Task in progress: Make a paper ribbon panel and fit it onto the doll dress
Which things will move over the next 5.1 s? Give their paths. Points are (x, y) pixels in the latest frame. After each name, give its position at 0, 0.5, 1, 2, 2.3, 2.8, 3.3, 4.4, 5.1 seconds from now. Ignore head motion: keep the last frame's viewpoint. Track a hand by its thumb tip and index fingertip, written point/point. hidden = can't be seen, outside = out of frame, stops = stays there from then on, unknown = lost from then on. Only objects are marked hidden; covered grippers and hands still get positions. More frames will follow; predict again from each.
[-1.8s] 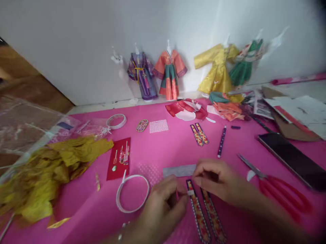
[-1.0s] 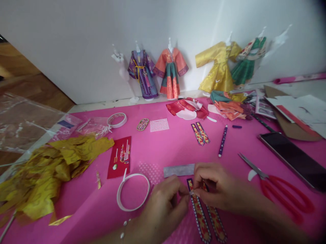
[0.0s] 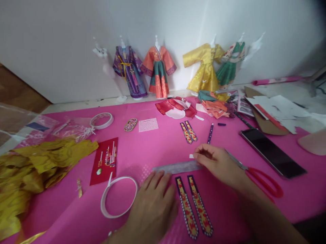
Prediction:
small white tape piece: (192, 156) (191, 156) (187, 158) (176, 174) (176, 174) (177, 172) (190, 156) (176, 175) (176, 175)
left hand: (175, 198)/(176, 187) (176, 200)/(177, 189) (175, 199)/(178, 189) (182, 213)/(182, 210) (179, 208)/(180, 199) (178, 206)/(179, 196) (176, 204)/(181, 192) (177, 205)/(179, 195) (177, 207)/(180, 194)
right hand: (193, 154)/(195, 160) (193, 155)/(195, 159) (188, 157)/(191, 162) (180, 171)/(181, 177) (181, 170)/(182, 176) (181, 170)/(181, 175) (192, 154)/(196, 159) (180, 170)/(181, 176) (181, 170)/(181, 175)

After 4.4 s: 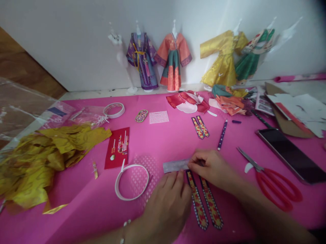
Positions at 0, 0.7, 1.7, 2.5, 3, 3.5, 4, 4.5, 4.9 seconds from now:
left hand: (186, 195)/(188, 186) (186, 197)/(188, 185) (186, 194)/(189, 186) (186, 191)/(189, 179) (186, 191)/(190, 179) (187, 190)/(190, 180) (187, 192)/(190, 179) (184, 190)/(189, 179) (177, 193)/(188, 191)
right hand: (190, 163)/(191, 169) (191, 163)/(191, 168) (191, 163)/(191, 168) (191, 164)/(191, 167) (191, 165)/(191, 168) (193, 164)/(192, 167) (193, 159)/(192, 161) (201, 155)/(198, 157) (223, 140)/(223, 138)

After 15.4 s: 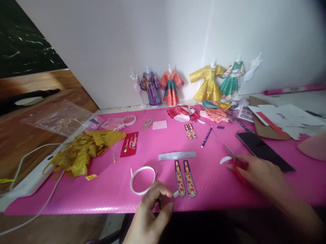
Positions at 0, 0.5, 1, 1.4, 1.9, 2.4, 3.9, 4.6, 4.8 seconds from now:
small white tape piece: (176, 194) (179, 195) (185, 200) (181, 192) (182, 157) stops
red-handled scissors: (237, 163) (229, 166) (227, 163) stops
left hand: (170, 203)/(170, 204) (174, 207)/(174, 204) (180, 214)/(178, 209) (178, 202)/(179, 196) (177, 182)/(178, 169) (184, 183)/(178, 165) stops
right hand: (233, 163)/(235, 163) (230, 167)/(226, 164) (190, 196)/(191, 201) (187, 190)/(189, 198) (185, 156)/(186, 160) (183, 155)/(184, 159) stops

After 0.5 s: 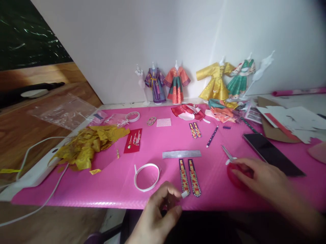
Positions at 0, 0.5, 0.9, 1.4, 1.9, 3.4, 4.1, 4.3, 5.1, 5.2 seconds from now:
small white tape piece: (185, 194) (192, 200) (187, 191) (187, 156) stops
left hand: (179, 206)/(179, 202) (186, 213)/(184, 208) (184, 201)/(185, 195) (181, 180)/(183, 167) (188, 182)/(183, 164) stops
right hand: (236, 168)/(232, 165) (197, 196)/(198, 201) (193, 190)/(195, 197) (190, 154)/(190, 159) (188, 154)/(188, 158) (189, 154)/(188, 157) (189, 154)/(188, 157) (189, 154)/(187, 157) (188, 154)/(183, 155) (188, 154)/(183, 154)

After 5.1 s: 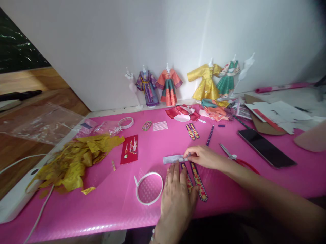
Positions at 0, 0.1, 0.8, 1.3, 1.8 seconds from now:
right hand: (189, 157)/(184, 158) (189, 157)/(184, 158) (187, 156)/(185, 157) (186, 158)/(186, 157) (194, 153)/(190, 155)

